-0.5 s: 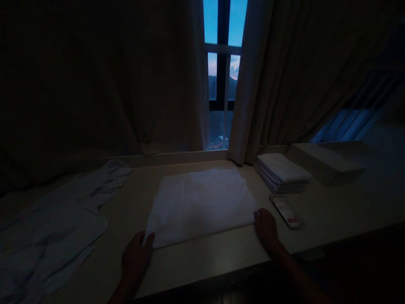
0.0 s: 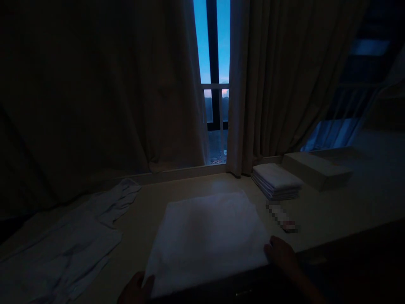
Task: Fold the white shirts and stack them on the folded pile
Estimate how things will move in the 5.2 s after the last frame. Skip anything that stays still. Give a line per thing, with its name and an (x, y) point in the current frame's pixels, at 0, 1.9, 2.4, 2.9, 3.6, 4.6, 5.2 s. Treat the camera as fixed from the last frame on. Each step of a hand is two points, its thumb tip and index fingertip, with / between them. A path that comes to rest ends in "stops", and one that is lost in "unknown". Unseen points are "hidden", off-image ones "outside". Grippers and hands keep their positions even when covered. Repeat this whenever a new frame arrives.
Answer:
white shirt: (206, 239) (203, 232) (203, 231) (202, 221) (204, 217) stops
left hand: (152, 272)/(148, 275) (164, 227)/(158, 234) (169, 223)/(160, 226) (167, 231)/(160, 231) (162, 248)/(156, 240) unknown
right hand: (267, 243)/(270, 246) (249, 203)/(251, 205) (246, 201)/(250, 196) (243, 202)/(245, 194) (201, 251)/(200, 231) (225, 236)/(224, 220) (250, 218)/(252, 207)

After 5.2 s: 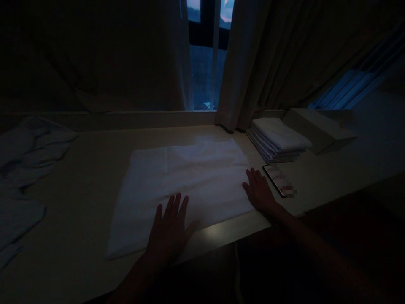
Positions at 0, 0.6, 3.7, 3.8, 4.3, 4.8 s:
white shirt: (185, 191) (185, 191) (193, 199) (192, 200) (187, 198) (191, 199)
left hand: (196, 221)/(187, 199) (211, 246)/(208, 216) (123, 212)/(111, 224) (124, 212)/(111, 224) unknown
right hand: (245, 185)/(247, 171) (210, 206)/(207, 190) (249, 178)/(255, 183) (249, 177)/(253, 181) (251, 178)/(248, 173) (248, 179)/(249, 179)

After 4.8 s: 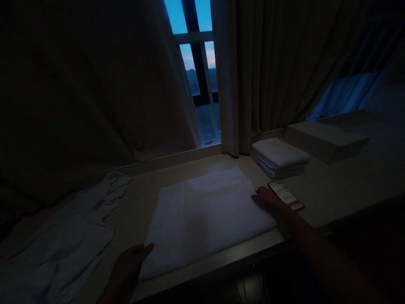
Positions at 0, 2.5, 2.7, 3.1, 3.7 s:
right hand: (255, 197)/(257, 197) (242, 174)/(246, 178) (243, 173)/(246, 174) (241, 173)/(244, 171) (256, 250)/(249, 220)

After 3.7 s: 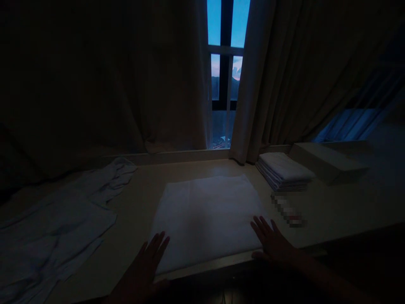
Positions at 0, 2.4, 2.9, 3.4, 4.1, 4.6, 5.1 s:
right hand: (256, 255)/(251, 225) (260, 216)/(262, 216) (259, 229)/(257, 229) (254, 223)/(253, 224) (220, 224)/(221, 208) (215, 231)/(217, 213) (166, 233)/(165, 219)

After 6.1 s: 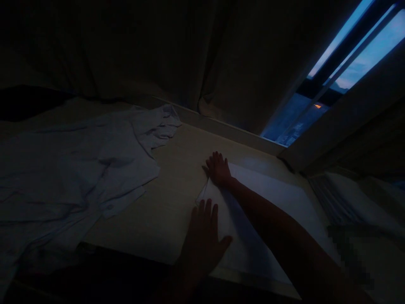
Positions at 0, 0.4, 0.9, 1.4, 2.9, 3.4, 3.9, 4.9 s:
left hand: (229, 237)/(218, 205) (225, 232)/(216, 203) (241, 260)/(246, 231) (251, 283)/(260, 253) (309, 206)/(302, 191) (270, 193)/(265, 180) (226, 181)/(220, 167) (228, 180)/(222, 165)
right hand: (205, 166)/(209, 157) (232, 233)/(234, 211) (295, 278)/(299, 251) (312, 291)/(318, 264) (317, 251)/(322, 234) (311, 251)/(315, 234) (304, 248)/(309, 232) (284, 190)/(285, 182)

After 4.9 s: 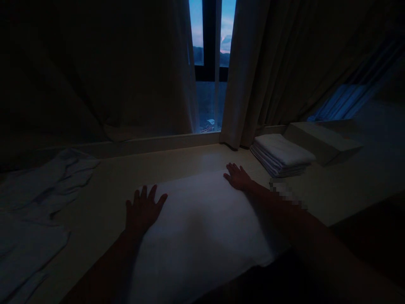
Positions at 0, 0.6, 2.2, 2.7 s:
white shirt: (195, 232) (195, 232) (195, 228) (196, 201)
left hand: (164, 197)/(154, 186) (150, 292)/(148, 253) unknown
right hand: (224, 175)/(227, 166) (280, 269)/(265, 230) (280, 177)/(277, 180) (237, 159)/(240, 158)

